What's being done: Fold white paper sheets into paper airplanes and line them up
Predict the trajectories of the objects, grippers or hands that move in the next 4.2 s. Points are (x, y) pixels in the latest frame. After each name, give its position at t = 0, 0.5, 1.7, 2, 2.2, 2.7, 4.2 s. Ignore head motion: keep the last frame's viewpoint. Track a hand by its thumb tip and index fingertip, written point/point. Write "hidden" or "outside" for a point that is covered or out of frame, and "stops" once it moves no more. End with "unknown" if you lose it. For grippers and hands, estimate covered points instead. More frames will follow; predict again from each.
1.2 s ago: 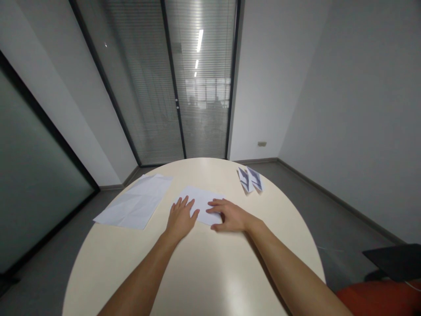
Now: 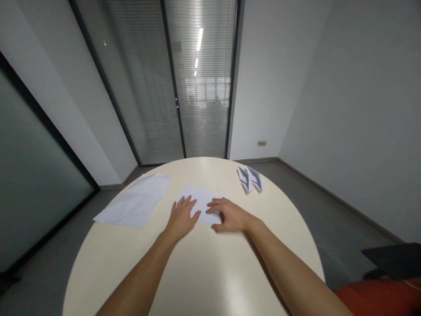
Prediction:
left hand: (198, 211)/(196, 201) (198, 211)/(196, 201) (206, 222)/(207, 217) (206, 220)/(206, 215) (205, 219)/(206, 216) (202, 210)/(204, 212) (201, 212)/(204, 205)
right hand: (214, 229)/(206, 214) (215, 230)/(207, 213) (213, 227)/(209, 212) (214, 230)/(211, 213) (213, 226)/(212, 213) (217, 206)/(213, 206) (213, 210)/(210, 201)

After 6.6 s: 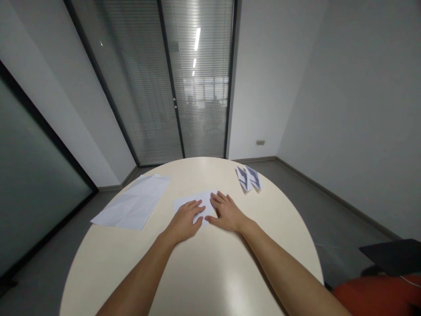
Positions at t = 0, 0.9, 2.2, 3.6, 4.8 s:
white folded paper sheet: (205, 203) (203, 202) (200, 210) (204, 203) (204, 201)
right hand: (206, 219)/(208, 201) (210, 214)/(206, 205) (207, 230)/(202, 215) (209, 224)/(206, 212) (208, 211)/(209, 214)

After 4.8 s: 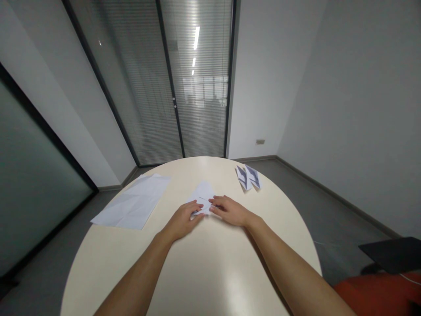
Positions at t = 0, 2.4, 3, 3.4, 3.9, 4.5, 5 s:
left hand: (203, 215)/(204, 210) (201, 212)/(203, 204) (207, 216)/(205, 205) (196, 208)/(195, 202) (205, 216)/(200, 202) (207, 217)/(202, 203) (202, 213)/(203, 203)
right hand: (210, 210)/(210, 213) (213, 217)/(203, 215) (210, 223)/(205, 206) (210, 224)/(206, 205) (210, 221)/(206, 207) (213, 210)/(208, 203) (209, 220)/(208, 200)

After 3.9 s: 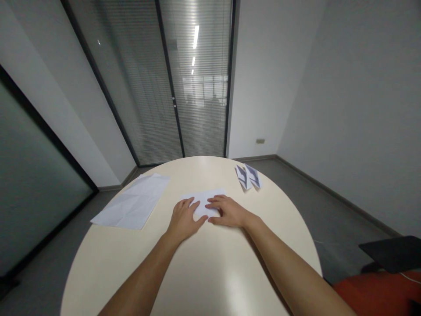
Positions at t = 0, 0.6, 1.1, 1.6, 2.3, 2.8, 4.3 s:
white folded paper sheet: (203, 204) (205, 203) (206, 204) (207, 204) (204, 211) (211, 230) (205, 219)
left hand: (205, 216)/(199, 202) (206, 217)/(202, 202) (202, 213)/(202, 203) (203, 215)/(202, 203) (195, 211)/(202, 205) (205, 219)/(211, 214) (200, 212)/(201, 204)
right hand: (209, 221)/(205, 207) (213, 210)/(208, 203) (208, 220)/(208, 200) (218, 204)/(213, 199) (211, 219)/(209, 218) (214, 209)/(208, 203) (212, 212)/(208, 209)

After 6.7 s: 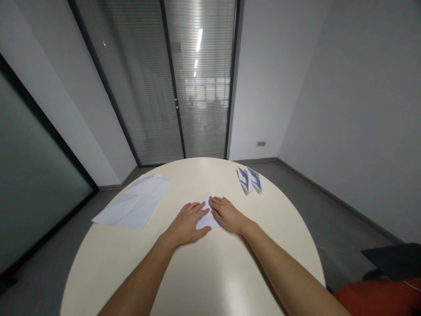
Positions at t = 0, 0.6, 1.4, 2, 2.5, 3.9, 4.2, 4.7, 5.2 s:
left hand: (209, 229)/(211, 211) (205, 224)/(208, 212) (205, 221)/(207, 209) (201, 215)/(206, 207) (200, 214)/(204, 205) (196, 210)/(194, 215) (202, 218)/(206, 210) (206, 225)/(208, 211) (206, 225)/(208, 212)
right hand: (212, 211)/(206, 203) (212, 213)/(207, 201) (212, 215)/(207, 201) (209, 226)/(202, 206) (209, 220)/(206, 203) (213, 212)/(211, 199) (210, 215)/(209, 200) (208, 225)/(207, 201) (209, 228)/(208, 201)

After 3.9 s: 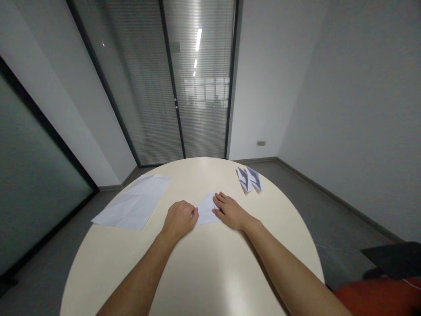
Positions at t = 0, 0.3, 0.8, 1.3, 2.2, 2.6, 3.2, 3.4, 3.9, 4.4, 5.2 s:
white folded paper sheet: (205, 211) (207, 210) (209, 212) (209, 213) (209, 213) (209, 213) (209, 213) (209, 213) (208, 216) (201, 225) (205, 210)
left hand: (197, 209)/(195, 214) (203, 216)/(207, 209) (207, 224)/(209, 210) (207, 224)/(209, 211) (206, 224)/(209, 210) (206, 224)/(209, 210) (205, 224)/(208, 210) (205, 223)/(209, 210) (204, 219)/(208, 214) (199, 210)/(203, 205) (198, 211)/(202, 206)
right hand: (214, 210)/(212, 198) (211, 214)/(210, 198) (209, 224)/(208, 200) (210, 227)/(208, 200) (210, 228)/(209, 201) (210, 228)/(208, 201) (210, 228)/(208, 201) (210, 228)/(207, 201) (209, 231)/(205, 205) (208, 236)/(200, 210) (208, 222)/(210, 199)

